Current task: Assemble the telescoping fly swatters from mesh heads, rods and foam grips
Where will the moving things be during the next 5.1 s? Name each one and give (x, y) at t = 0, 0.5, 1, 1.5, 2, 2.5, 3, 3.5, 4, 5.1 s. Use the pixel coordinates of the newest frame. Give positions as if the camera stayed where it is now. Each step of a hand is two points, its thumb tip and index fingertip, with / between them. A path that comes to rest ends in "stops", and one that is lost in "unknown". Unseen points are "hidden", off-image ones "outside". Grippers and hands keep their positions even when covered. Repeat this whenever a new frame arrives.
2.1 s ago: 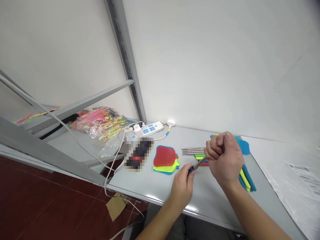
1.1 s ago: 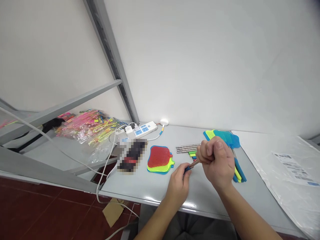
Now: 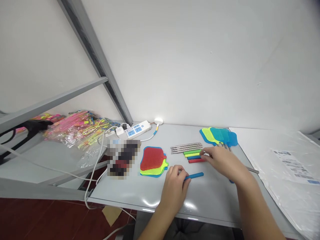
blue foam grip: (194, 176) (199, 174) (198, 170) (197, 165) stops
telescoping metal rod: (235, 165) (230, 165) (205, 165) (180, 168) (170, 171) (176, 173) (177, 168) (180, 168) (175, 170) (120, 175)
red foam grip: (197, 161) (195, 164) (186, 159) (173, 174) (173, 177) (173, 181) (174, 176) (177, 175) hidden (133, 181)
left hand: (188, 179)/(189, 179) (192, 176)/(193, 177) (186, 164)/(189, 159) (171, 174)/(175, 176) (175, 176)/(174, 186) (177, 178)/(180, 181) (179, 178)/(179, 178) (179, 177)/(183, 176) (180, 179)/(185, 170) (135, 181)/(135, 173)
right hand: (203, 154)/(203, 157) (202, 163)/(199, 162) (188, 163)/(187, 163) (189, 145)/(184, 162) (189, 140)/(183, 163) (169, 163)/(174, 181) (170, 157)/(175, 173) (172, 158)/(177, 172) (168, 160)/(174, 173) (153, 170)/(149, 156)

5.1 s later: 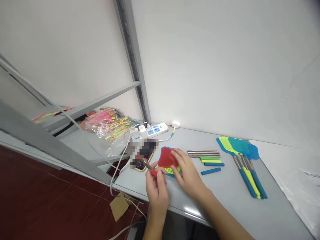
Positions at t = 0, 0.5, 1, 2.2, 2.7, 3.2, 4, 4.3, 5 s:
telescoping metal rod: (147, 165) (144, 176) (152, 184) outside outside outside outside outside outside
red foam grip: (154, 174) (143, 194) (148, 207) outside outside outside outside outside outside
red mesh swatter head: (167, 158) (168, 161) (179, 161) outside outside outside outside outside outside
left hand: (160, 172)/(158, 166) (146, 189)/(150, 180) (158, 207)/(161, 202) outside outside outside outside outside outside
right hand: (174, 166)/(171, 153) (160, 174)/(161, 163) (186, 171)/(182, 167) outside outside outside unknown

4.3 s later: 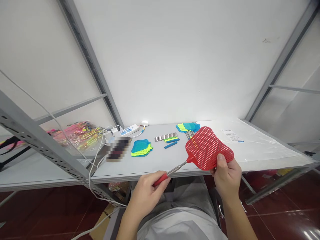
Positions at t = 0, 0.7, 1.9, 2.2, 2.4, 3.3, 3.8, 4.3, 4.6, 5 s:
red foam grip: (161, 179) (161, 179) (170, 181) (171, 180) (171, 179) hidden hidden (131, 165) (119, 191) (82, 190)
red mesh swatter head: (208, 149) (205, 148) (210, 148) (208, 148) (208, 148) (198, 155) (230, 144) (228, 160) (223, 153) (247, 145)
left hand: (168, 178)/(168, 186) (168, 177)/(165, 186) (173, 181)/(176, 188) (174, 180)/(175, 189) (174, 180)/(175, 187) (168, 180)/(168, 186) (156, 179)/(158, 179) (176, 181)/(183, 184) (157, 171)/(167, 178) (118, 171)/(127, 187)
right hand: (219, 154)/(216, 166) (216, 151)/(214, 163) (197, 157)/(203, 171) (195, 157)/(201, 170) (195, 157)/(201, 170) (179, 165)/(183, 177) (205, 151)/(203, 154) (191, 158)/(185, 163) (187, 161)/(182, 168) (221, 147)/(217, 153)

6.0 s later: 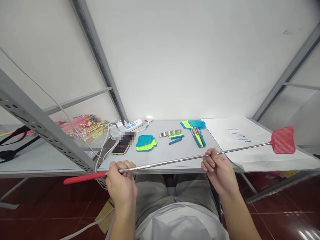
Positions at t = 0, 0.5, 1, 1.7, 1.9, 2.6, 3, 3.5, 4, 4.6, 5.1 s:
telescoping metal rod: (182, 159) (170, 161) (172, 167) (180, 160) (179, 157) (180, 158) (186, 163) (184, 168) (196, 164) (192, 173) (193, 165)
red foam grip: (86, 178) (66, 173) (67, 172) (127, 161) (124, 160) (123, 165) (128, 166) (147, 169) (162, 171) (174, 179) (180, 175)
red mesh swatter head: (283, 141) (283, 148) (281, 156) (250, 155) (247, 153) (246, 149) (262, 160) (229, 169) (239, 159) (230, 162) (224, 151)
left hand: (117, 159)/(120, 176) (79, 171)/(102, 174) (82, 173)/(101, 170) (147, 158)/(154, 159) (144, 156)/(151, 156) (117, 162)/(129, 159) (120, 162)/(132, 160) (147, 165)/(160, 165) (137, 157)/(143, 157) (160, 164)/(168, 168) (179, 166)/(180, 170)
right hand: (212, 149)/(208, 153) (244, 145)/(228, 148) (255, 149)/(241, 147) (225, 146)/(209, 144) (229, 144)/(213, 141) (231, 145)/(209, 141) (259, 156)/(231, 142) (216, 161)/(206, 147) (228, 153)/(213, 142) (207, 161)/(194, 148) (187, 162)/(180, 152)

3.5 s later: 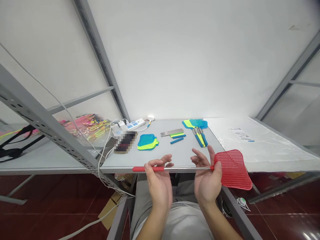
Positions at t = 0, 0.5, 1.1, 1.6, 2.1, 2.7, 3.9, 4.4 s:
telescoping metal rod: (186, 168) (198, 164) (194, 173) (195, 165) (202, 136) (197, 127) stops
red foam grip: (149, 169) (164, 170) (176, 178) (182, 173) (199, 143) (200, 131) (200, 130) (198, 133)
red mesh swatter head: (232, 169) (241, 159) (232, 163) (228, 153) (212, 118) (195, 123) stops
left hand: (149, 165)/(161, 164) (139, 157)/(145, 157) (161, 164)/(170, 168) (181, 165)/(181, 170) (183, 152)/(182, 148) (176, 142)/(178, 138) (173, 137)/(175, 137) (171, 139)/(173, 137)
right hand: (218, 161)/(208, 147) (230, 153)/(216, 142) (209, 161)/(196, 148) (189, 161)/(182, 152) (195, 143)/(198, 138) (199, 130)/(200, 132) (200, 131)/(199, 131) (199, 128)/(200, 129)

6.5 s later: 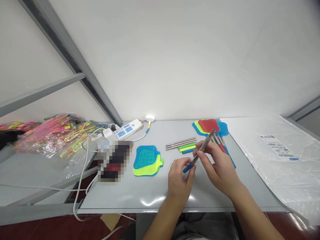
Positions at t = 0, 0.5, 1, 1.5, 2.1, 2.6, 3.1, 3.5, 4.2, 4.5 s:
blue foam grip: (189, 167) (188, 167) (183, 174) (182, 178) (183, 176) (191, 169) (196, 169) (195, 169) (193, 170) (203, 171)
telescoping metal rod: (204, 145) (192, 156) (170, 168) (160, 160) (162, 160) (174, 153) (183, 154) (183, 154) (178, 154) (201, 145)
blue mesh swatter head: (146, 157) (146, 157) (146, 157) (146, 157) (146, 157) (146, 157) (153, 158) (154, 159) (148, 156) (178, 165)
left hand: (192, 167)/(191, 161) (189, 167)/(186, 157) (167, 168)/(178, 165) (153, 153)/(166, 163) (156, 155)/(170, 165) (165, 154)/(170, 151) (161, 162)/(158, 151) (161, 162)/(148, 151) (156, 159)/(142, 148) (183, 177)/(176, 162)
right hand: (199, 154)/(195, 147) (190, 162)/(186, 163) (182, 174)/(180, 177) (183, 181)/(186, 190) (183, 179)/(181, 186) (187, 172)/(187, 179) (194, 173)/(193, 179) (193, 172)/(193, 180) (191, 171)/(192, 179) (193, 175)/(197, 180)

